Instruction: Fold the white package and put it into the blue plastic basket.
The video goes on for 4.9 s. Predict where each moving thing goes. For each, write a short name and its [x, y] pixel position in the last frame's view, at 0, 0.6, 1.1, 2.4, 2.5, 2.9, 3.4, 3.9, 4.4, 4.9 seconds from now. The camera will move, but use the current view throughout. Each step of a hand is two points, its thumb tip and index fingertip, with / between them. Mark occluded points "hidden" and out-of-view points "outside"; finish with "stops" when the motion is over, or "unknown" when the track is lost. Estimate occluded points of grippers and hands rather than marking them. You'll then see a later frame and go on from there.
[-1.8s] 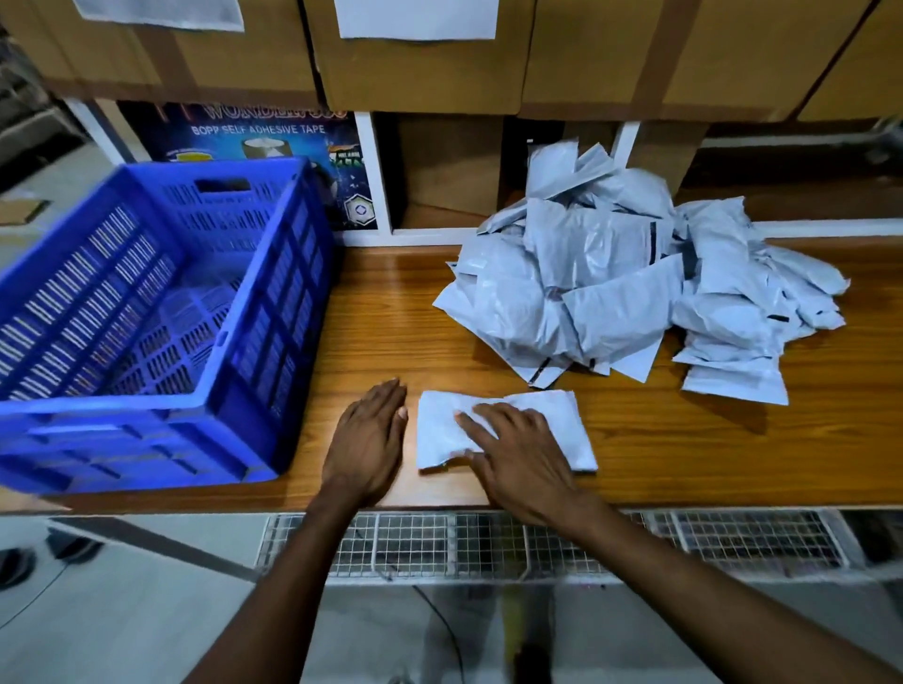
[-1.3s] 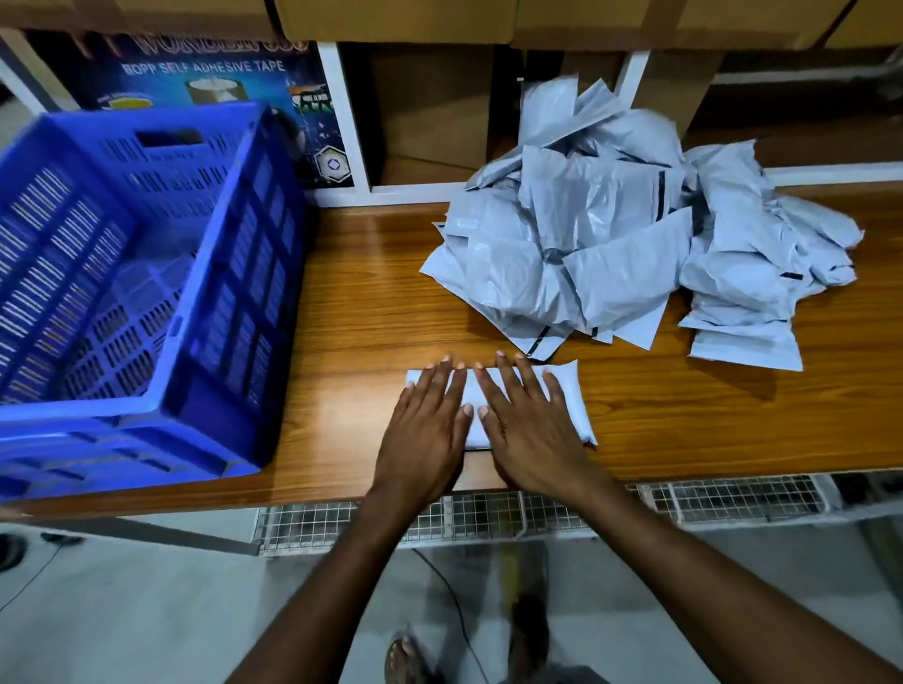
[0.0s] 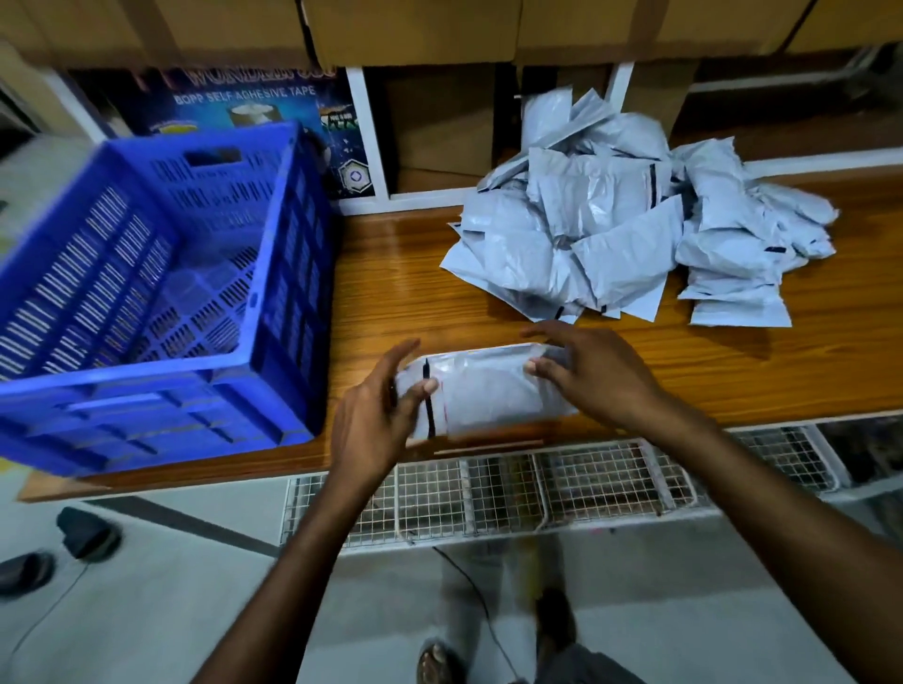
white plastic mailer package: [484, 389] [500, 402] [495, 401] [115, 154] [104, 179] [164, 237] [143, 250] [136, 257] stops
left hand: [430, 376]/[411, 336] [472, 399]/[455, 367] [444, 397]/[426, 359] [65, 258]/[61, 250] [54, 262]/[41, 232] [64, 280]/[60, 222] [67, 281]/[67, 227] [64, 284]/[67, 226] [78, 258]/[57, 201] [375, 242]/[363, 214]
right hand: [526, 360]/[520, 328] [509, 394]/[520, 354] [506, 414]/[521, 353] [124, 156]/[123, 140] [114, 179]/[126, 175] [144, 220]/[182, 229] [137, 270]/[149, 204] [164, 280]/[138, 197] [194, 206]/[177, 175] [445, 259]/[435, 246]

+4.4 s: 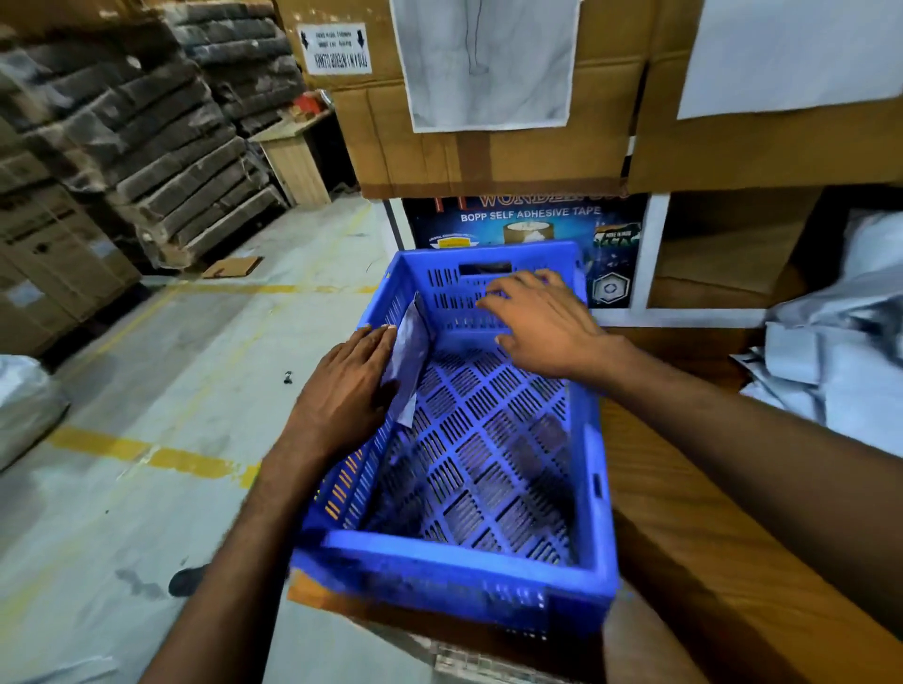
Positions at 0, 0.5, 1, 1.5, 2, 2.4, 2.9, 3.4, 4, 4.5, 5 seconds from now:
white plastic mailer package: outside outside outside outside [807, 568] [789, 581] [780, 592] [807, 606] [770, 612] [752, 614] [751, 605]
left hand: [392, 380]/[387, 326] [786, 448]/[756, 400] [885, 594]/[808, 517] [840, 587]/[797, 522] [770, 588]/[748, 541] [806, 599]/[793, 548] [801, 609]/[783, 544] outside/[804, 598] [764, 583]/[741, 536] [787, 645]/[752, 579] [767, 656]/[727, 575]
right hand: [499, 338]/[486, 304] [850, 463]/[831, 440] outside outside outside [871, 629]/[832, 567] [889, 629]/[889, 552] outside outside [854, 670]/[836, 597] [848, 671]/[838, 584]

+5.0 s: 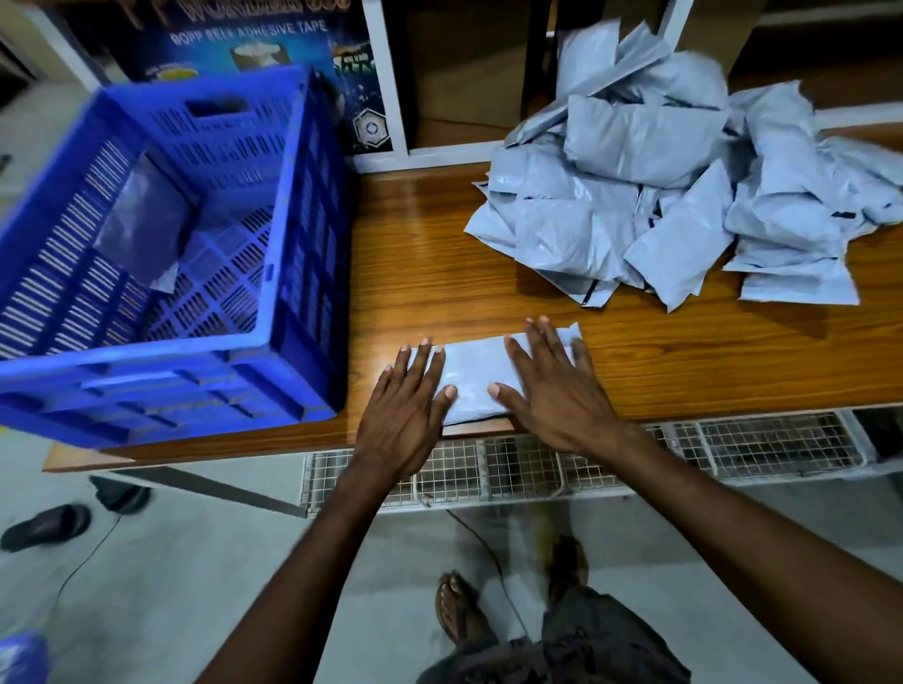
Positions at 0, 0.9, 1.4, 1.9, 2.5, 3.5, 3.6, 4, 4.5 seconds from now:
white plastic mailer package: [487, 377] [360, 276] [60, 138] [196, 197] [160, 225] [156, 206] [157, 205] [152, 213] [200, 222]
left hand: [448, 387]/[437, 346] [220, 336]/[222, 313] [24, 277]/outside [53, 289]/[7, 239] [51, 283]/[21, 257] [53, 284]/[25, 261] [52, 283]/[24, 260] [41, 271]/[21, 246] [164, 244]/[137, 202]
right hand: [494, 380]/[506, 331] [457, 346]/[406, 264] [87, 169]/[100, 172] [175, 175]/[209, 191] [143, 245]/[147, 163] [134, 224]/[155, 166] [132, 227]/[155, 165] [144, 210]/[143, 125] [232, 157]/[213, 136]

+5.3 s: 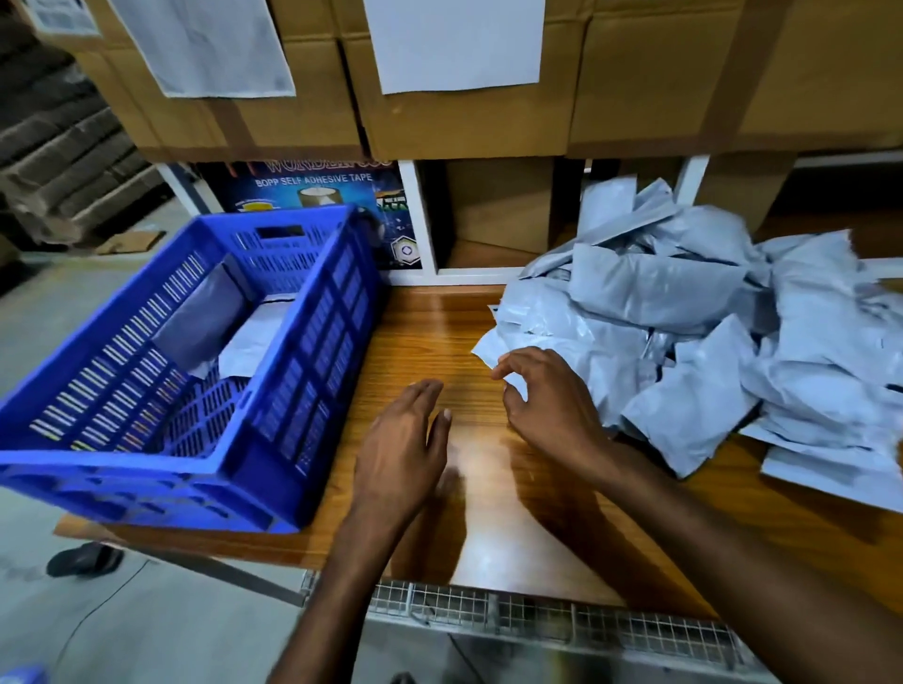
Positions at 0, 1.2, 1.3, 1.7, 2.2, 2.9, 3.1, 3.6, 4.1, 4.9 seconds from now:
white plastic mailer package: [255, 338] [284, 338] [286, 338] [269, 314] [240, 314] [235, 318] [233, 316] [231, 299] [224, 320] [209, 313]
left hand: [447, 408]/[437, 377] [135, 359]/[144, 327] [133, 355]/[146, 326] [129, 346]/[150, 329] [119, 338]/[146, 322] [118, 339]/[147, 325] [114, 338]/[147, 324] [109, 342]/[146, 322] [104, 338]/[142, 321] [149, 337]/[168, 332]

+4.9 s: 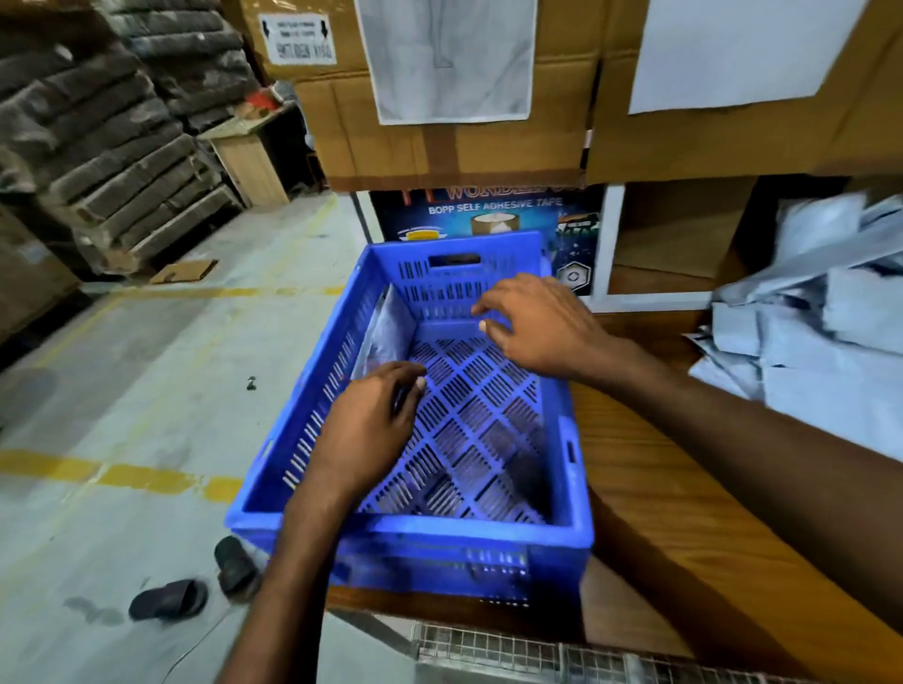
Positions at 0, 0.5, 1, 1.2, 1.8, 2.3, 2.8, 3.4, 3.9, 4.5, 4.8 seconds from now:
white plastic mailer package: hidden [805, 411] [805, 411] [804, 414] [721, 538] [715, 542] [702, 548] [727, 589] [758, 564] [739, 568] [740, 568]
left hand: [422, 380]/[424, 372] [755, 420]/[746, 413] [881, 546]/[853, 522] [880, 544]/[850, 518] [687, 515]/[666, 510] [712, 557]/[680, 508] [711, 561]/[677, 504] [716, 670]/[715, 583] [686, 534]/[679, 492] [757, 600]/[722, 535] [748, 607]/[681, 527]
right hand: [486, 322]/[479, 313] [760, 435]/[749, 428] outside [863, 451]/[848, 388] [763, 586]/[733, 500] [745, 563]/[731, 509] [767, 565]/[765, 498] outside/[812, 583] [878, 570]/[859, 511] [802, 607]/[814, 543] [851, 617]/[854, 551]

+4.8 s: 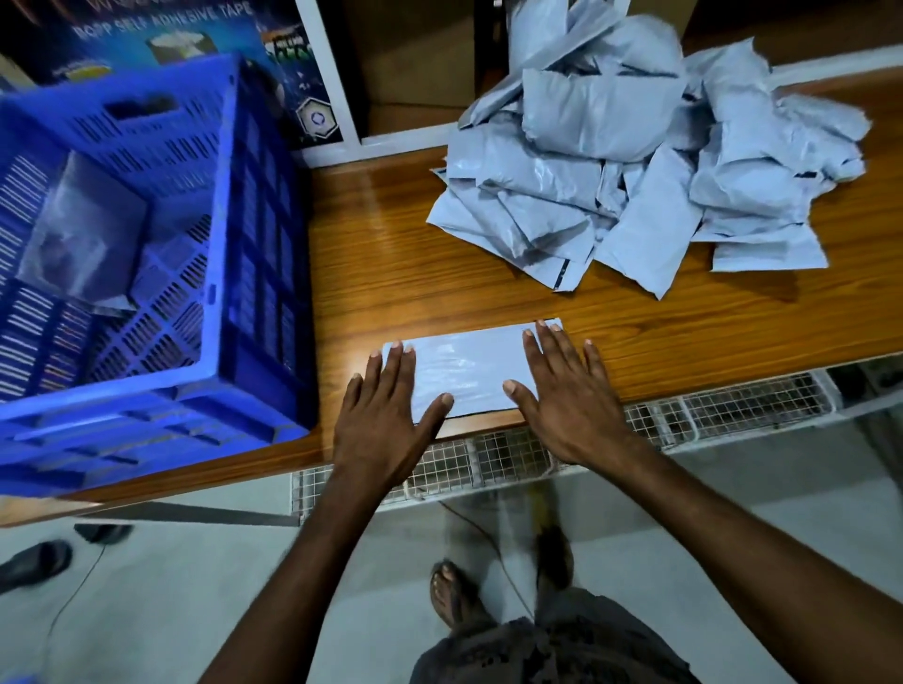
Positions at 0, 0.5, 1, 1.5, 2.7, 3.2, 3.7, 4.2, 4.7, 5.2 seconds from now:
white plastic mailer package: [474, 369] [473, 362] [468, 322] [494, 360] [488, 354] [486, 359] [491, 390] [414, 365] outside [62, 179]
left hand: [442, 394]/[408, 348] [436, 352]/[422, 316] [429, 311]/[436, 305] [449, 408]/[447, 389] [464, 371]/[442, 336] [433, 393]/[411, 351] [398, 405]/[388, 369] [276, 389]/[265, 335] outside outside
right hand: [512, 378]/[532, 330] [488, 346]/[476, 313] [495, 301]/[492, 296] [531, 410]/[504, 390] [501, 367]/[515, 317] [484, 395]/[480, 342] [531, 435]/[474, 388] [528, 400]/[482, 344] [98, 115]/[38, 44] [75, 180]/[92, 178]

